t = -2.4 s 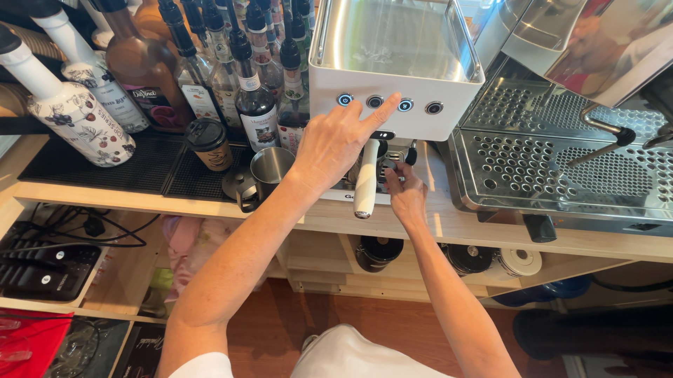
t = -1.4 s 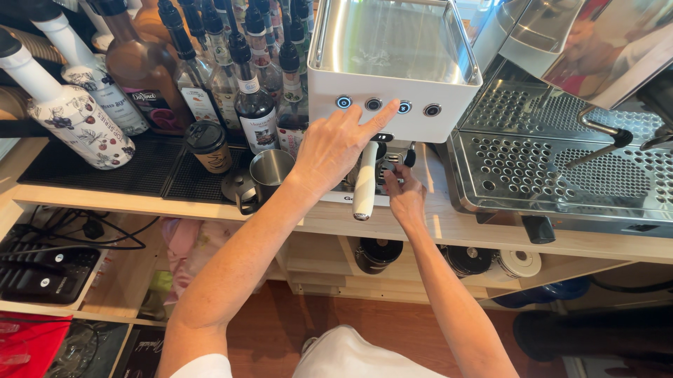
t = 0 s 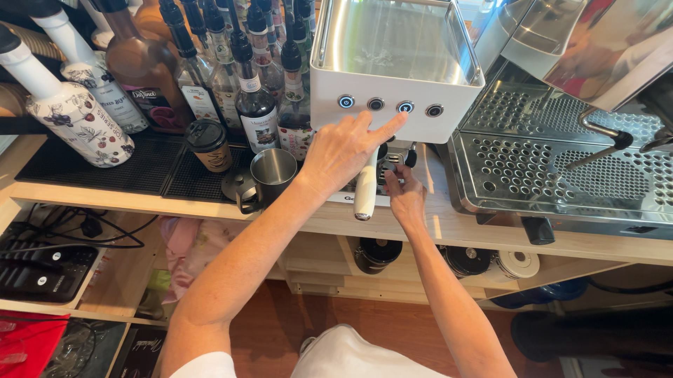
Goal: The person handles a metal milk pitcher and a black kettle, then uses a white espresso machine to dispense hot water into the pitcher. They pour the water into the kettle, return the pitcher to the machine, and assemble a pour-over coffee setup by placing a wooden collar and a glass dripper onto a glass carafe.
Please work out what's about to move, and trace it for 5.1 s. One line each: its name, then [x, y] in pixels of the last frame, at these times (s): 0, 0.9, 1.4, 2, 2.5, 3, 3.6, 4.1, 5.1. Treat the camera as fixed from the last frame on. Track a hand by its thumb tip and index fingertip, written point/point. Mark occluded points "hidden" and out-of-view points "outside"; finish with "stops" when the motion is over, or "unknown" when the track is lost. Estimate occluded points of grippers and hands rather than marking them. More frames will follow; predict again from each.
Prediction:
left hand: [366, 138]/[404, 113] [348, 186]/[356, 169] [354, 207]/[358, 187] [357, 209]/[360, 188] [358, 209]/[361, 187] [358, 208]/[361, 188] [357, 201]/[362, 185] stops

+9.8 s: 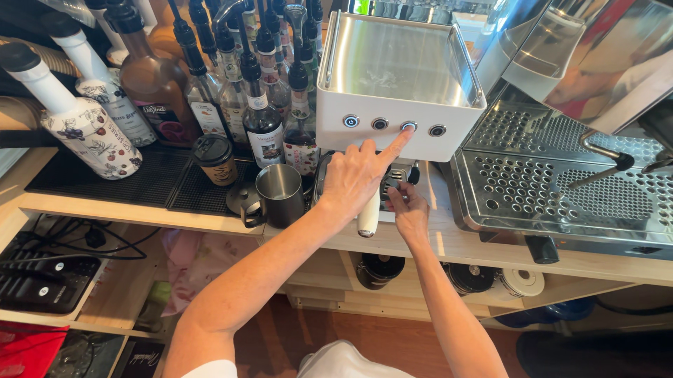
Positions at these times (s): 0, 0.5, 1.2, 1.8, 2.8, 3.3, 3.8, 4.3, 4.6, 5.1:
stainless steel milk pitcher: hidden hidden [363, 183] [363, 183] [358, 177] [358, 180] [347, 186] [342, 181] stops
left hand: [372, 163]/[409, 125] [372, 171]/[404, 130] [306, 198]/[294, 173] [312, 210]/[300, 186] [341, 198]/[335, 176] [309, 202]/[299, 190] [251, 199]/[244, 195] [251, 196]/[249, 197] [252, 196]/[251, 196] [257, 198]/[254, 197]
right hand: [391, 189]/[392, 187] [391, 188]/[395, 184] [389, 188]/[391, 194] [390, 191]/[391, 200] [375, 193]/[373, 189] [380, 195]/[377, 195] [373, 194]/[368, 197] [368, 190]/[361, 195] [357, 193]/[353, 199] [352, 188]/[349, 198]

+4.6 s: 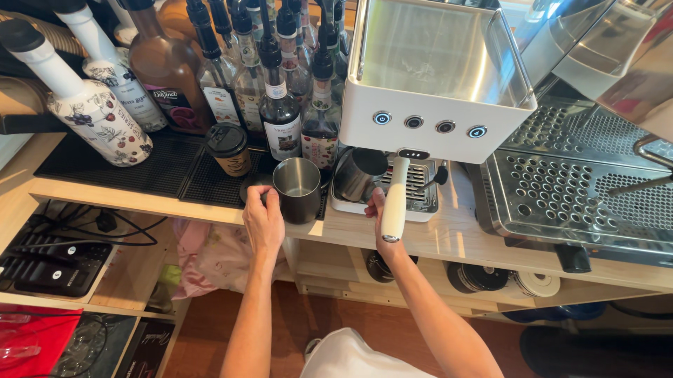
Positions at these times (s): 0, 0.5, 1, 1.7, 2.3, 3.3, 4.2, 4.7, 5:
stainless steel milk pitcher: [359, 175] [359, 174] [367, 175] [362, 181] [356, 188] [368, 205] [423, 246] outside outside
black gooseneck kettle: [298, 190] [300, 192] [305, 186] [305, 186] [294, 190] [288, 205] [357, 287] outside outside
left hand: [272, 190]/[270, 189] [277, 192]/[273, 190] [338, 208]/[336, 204] [333, 216]/[330, 207] [268, 197]/[269, 202] [261, 224]/[260, 233] [323, 293]/[314, 297] [485, 356]/[472, 352] outside
right hand: [379, 190]/[374, 196] [373, 185]/[369, 195] [380, 189]/[377, 199] [387, 193]/[382, 202] [379, 204]/[377, 213] [401, 220]/[394, 223] [454, 270]/[452, 278] outside outside

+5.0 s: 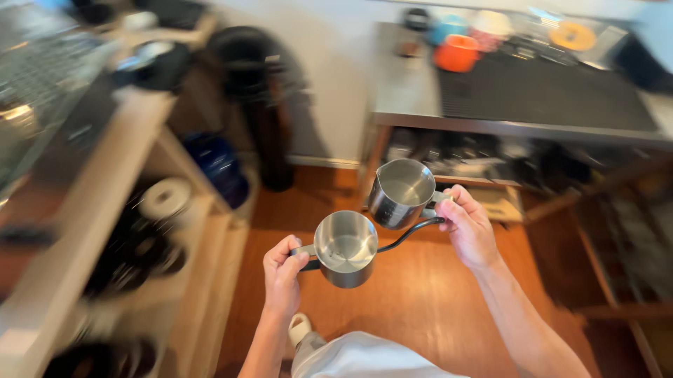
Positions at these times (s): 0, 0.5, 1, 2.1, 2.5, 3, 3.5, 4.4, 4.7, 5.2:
stainless steel milk pitcher: [401, 193] [539, 161] [588, 102] [576, 73] [579, 59] [581, 50] [587, 43] [589, 33] stops
black gooseneck kettle: [346, 249] [475, 171] [521, 112] [534, 85] [538, 80] [540, 77] stops
left hand: [305, 256]/[294, 264] [441, 156]/[433, 157] [490, 101]/[483, 104] [506, 76]/[499, 81] [511, 73]/[503, 80] [513, 70]/[512, 72] stops
right hand: [447, 202]/[447, 207] [583, 182]/[581, 187] [629, 112]/[626, 118] [609, 64]/[613, 68] [607, 49]/[615, 53] [606, 39]/[615, 46] [610, 34]/[617, 39] [609, 30]/[618, 29] stops

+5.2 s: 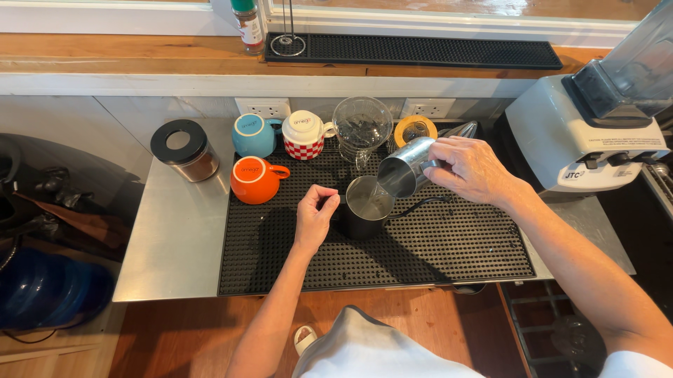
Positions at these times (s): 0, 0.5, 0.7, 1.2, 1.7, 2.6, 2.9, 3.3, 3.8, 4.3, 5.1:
stainless steel milk pitcher: [407, 168] [406, 166] [405, 165] [400, 162] [392, 163] [463, 174] [458, 202] [456, 198] [478, 191] outside outside
black gooseneck kettle: [367, 207] [367, 207] [367, 207] [366, 206] [367, 206] [369, 206] [369, 208] [368, 208] [337, 221] hidden hidden
left hand: [338, 197]/[336, 197] [338, 196]/[336, 196] [338, 196]/[336, 197] [337, 196]/[336, 195] [337, 196]/[336, 196] [337, 195]/[338, 205] [337, 196]/[327, 209] [334, 196]/[328, 210] [311, 245]/[306, 241] outside unknown
right hand: [427, 170]/[443, 166] [424, 174]/[440, 170] [423, 176]/[438, 170] [412, 184]/[427, 179] [410, 193]/[422, 193] [494, 180]/[497, 192] [484, 218]/[485, 227] [481, 214]/[478, 223] [495, 202]/[492, 204] [157, 360]/[169, 365] outside

